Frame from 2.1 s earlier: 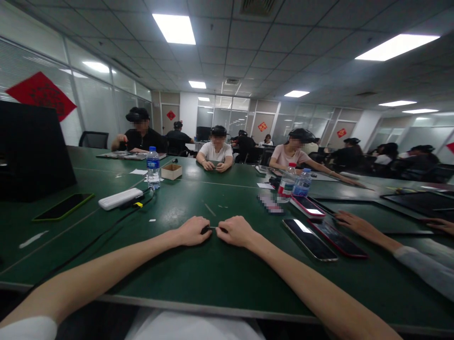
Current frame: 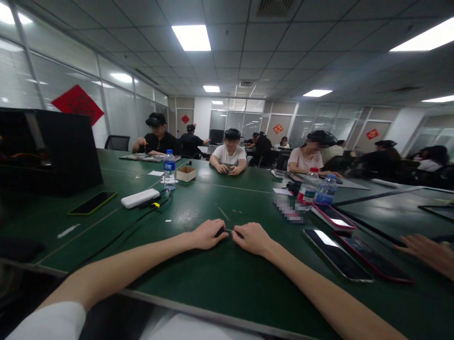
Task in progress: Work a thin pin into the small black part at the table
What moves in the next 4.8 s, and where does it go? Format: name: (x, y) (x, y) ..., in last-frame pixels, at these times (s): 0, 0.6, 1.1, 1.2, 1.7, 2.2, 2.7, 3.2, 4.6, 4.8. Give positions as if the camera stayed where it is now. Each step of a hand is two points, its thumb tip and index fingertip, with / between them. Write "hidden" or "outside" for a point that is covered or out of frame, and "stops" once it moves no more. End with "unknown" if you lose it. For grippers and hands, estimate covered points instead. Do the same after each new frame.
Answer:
thin metal pin: (229, 230) (229, 230) (228, 231) (228, 231) (229, 230) (228, 232) (226, 241) (231, 230) (222, 251) (227, 242)
right hand: (233, 233)/(239, 238) (232, 233)/(238, 237) (232, 233)/(238, 237) (232, 233)/(238, 238) (232, 233)/(238, 238) (232, 234)/(237, 238) (233, 239)/(239, 243) (236, 233)/(242, 239) (230, 251)/(236, 253) (231, 246)/(237, 249)

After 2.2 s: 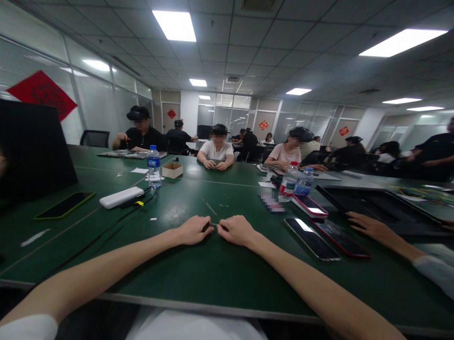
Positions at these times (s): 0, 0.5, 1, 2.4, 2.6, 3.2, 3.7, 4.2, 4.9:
thin metal pin: (215, 225) (212, 233) (217, 222) (209, 243) (213, 234) (217, 228) stops
right hand: (218, 227)/(224, 230) (219, 231)/(225, 234) (222, 226)/(228, 230) (216, 243)/(222, 244) (217, 238)/(223, 240) (222, 230)/(228, 233) stops

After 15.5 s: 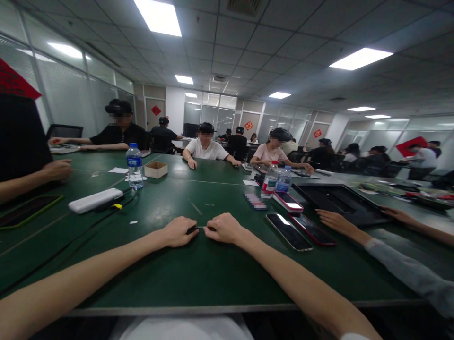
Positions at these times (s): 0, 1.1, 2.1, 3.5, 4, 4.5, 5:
thin metal pin: (201, 227) (201, 227) (201, 225) (202, 225) (201, 225) (201, 227) (192, 237)
right hand: (205, 229)/(213, 231) (206, 228)/(213, 229) (206, 227)/(212, 229) (206, 227)/(213, 229) (206, 227)/(213, 228) (206, 227)/(213, 229) (199, 239)/(204, 240)

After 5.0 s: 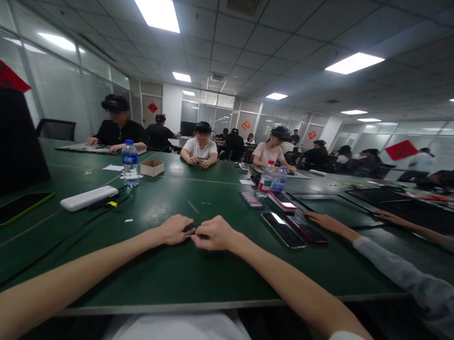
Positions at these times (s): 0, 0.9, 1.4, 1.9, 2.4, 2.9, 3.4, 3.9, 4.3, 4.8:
thin metal pin: (189, 236) (199, 224) (198, 224) (194, 228) (199, 224) (198, 223) (192, 231) (199, 224) (198, 223) (191, 235)
right hand: (196, 238)/(201, 239) (204, 226)/(210, 229) (203, 225)/(209, 227) (199, 232)/(205, 234) (203, 225)/(210, 227) (203, 224)/(210, 226) (197, 235)/(203, 235) (203, 225)/(210, 227) (203, 225)/(209, 227) (196, 236)/(201, 236)

